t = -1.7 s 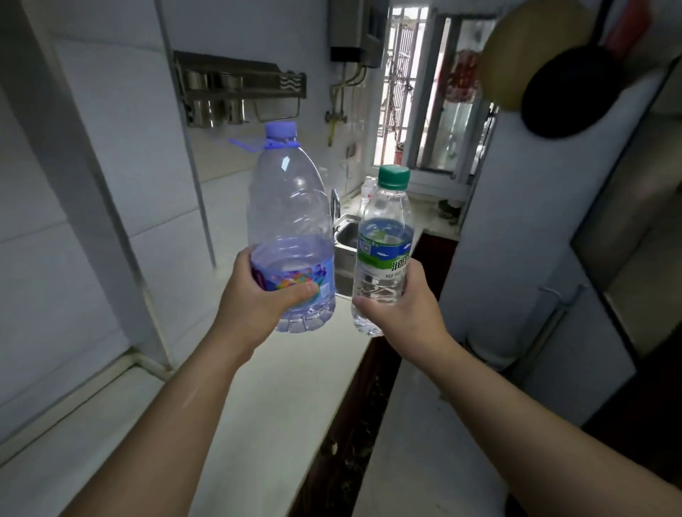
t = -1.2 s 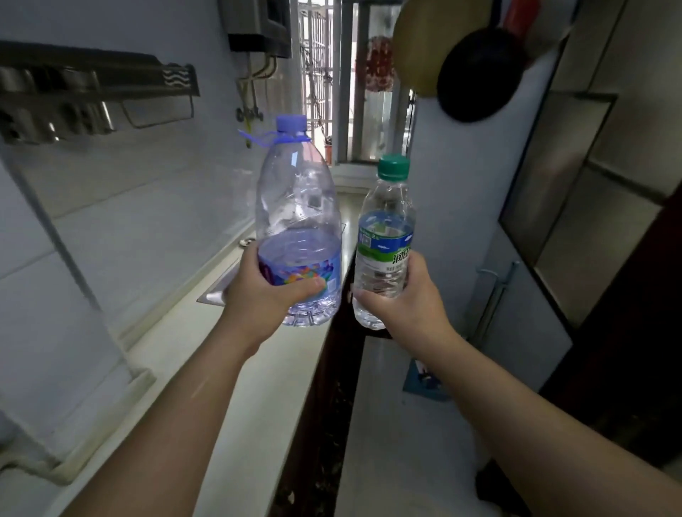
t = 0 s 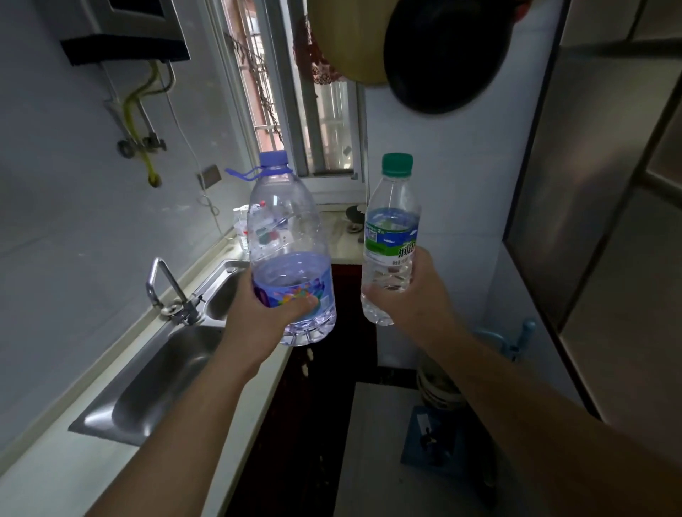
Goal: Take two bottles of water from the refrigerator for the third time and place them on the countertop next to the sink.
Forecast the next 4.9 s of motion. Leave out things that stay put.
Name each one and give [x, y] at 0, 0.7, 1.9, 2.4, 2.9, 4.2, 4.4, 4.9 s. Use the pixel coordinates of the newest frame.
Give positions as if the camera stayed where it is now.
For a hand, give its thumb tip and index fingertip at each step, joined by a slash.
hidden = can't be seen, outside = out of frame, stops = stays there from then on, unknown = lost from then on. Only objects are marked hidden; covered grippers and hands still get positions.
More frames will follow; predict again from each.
large purple-capped water bottle: [290, 252] [271, 198] [272, 204] [278, 224] [280, 232] stops
small green-capped water bottle: [390, 239] [322, 191] [306, 201] [303, 218] [301, 226] [300, 219] stops
left hand: [316, 303]/[282, 266] [283, 226]/[268, 213] [287, 219]/[268, 211] [292, 234]/[272, 231] [293, 242]/[275, 234] [273, 207]/[257, 200] [257, 207]/[240, 194] [188, 221]/[160, 209]
right hand: [363, 288]/[392, 253] [311, 222]/[325, 200] [296, 215]/[306, 206] [299, 233]/[305, 220] [299, 239]/[304, 226] [285, 207]/[290, 196] [270, 206]/[270, 191] [208, 217]/[201, 198]

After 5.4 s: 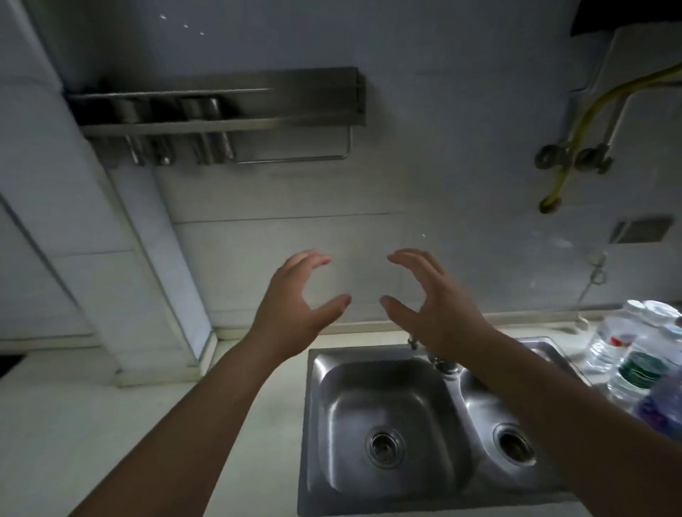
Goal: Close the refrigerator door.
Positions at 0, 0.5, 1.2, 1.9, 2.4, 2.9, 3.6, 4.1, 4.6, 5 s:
left hand: [349, 293]/[330, 255] [201, 329]/[171, 294] outside unknown
right hand: [380, 299]/[386, 257] [225, 325]/[215, 277] outside unknown

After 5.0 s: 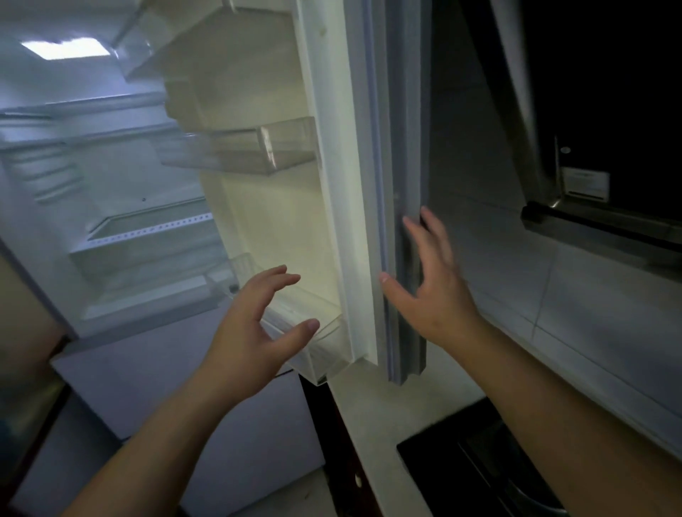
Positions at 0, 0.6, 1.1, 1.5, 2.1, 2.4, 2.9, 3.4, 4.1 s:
upper refrigerator door: [304, 181] [289, 187] [165, 210] [78, 218] [92, 203] [86, 196] [102, 200] [117, 193] [137, 199]
left hand: [315, 324]/[305, 278] [289, 322]/[277, 274] [68, 439]/[62, 363] outside outside outside outside [10, 307]/outside [22, 300]/outside
right hand: [380, 272]/[405, 211] [341, 292]/[370, 220] [190, 391]/[183, 305] [54, 414]/[14, 349] outside outside [20, 310]/outside [50, 289]/[14, 259] [70, 276]/[38, 249]

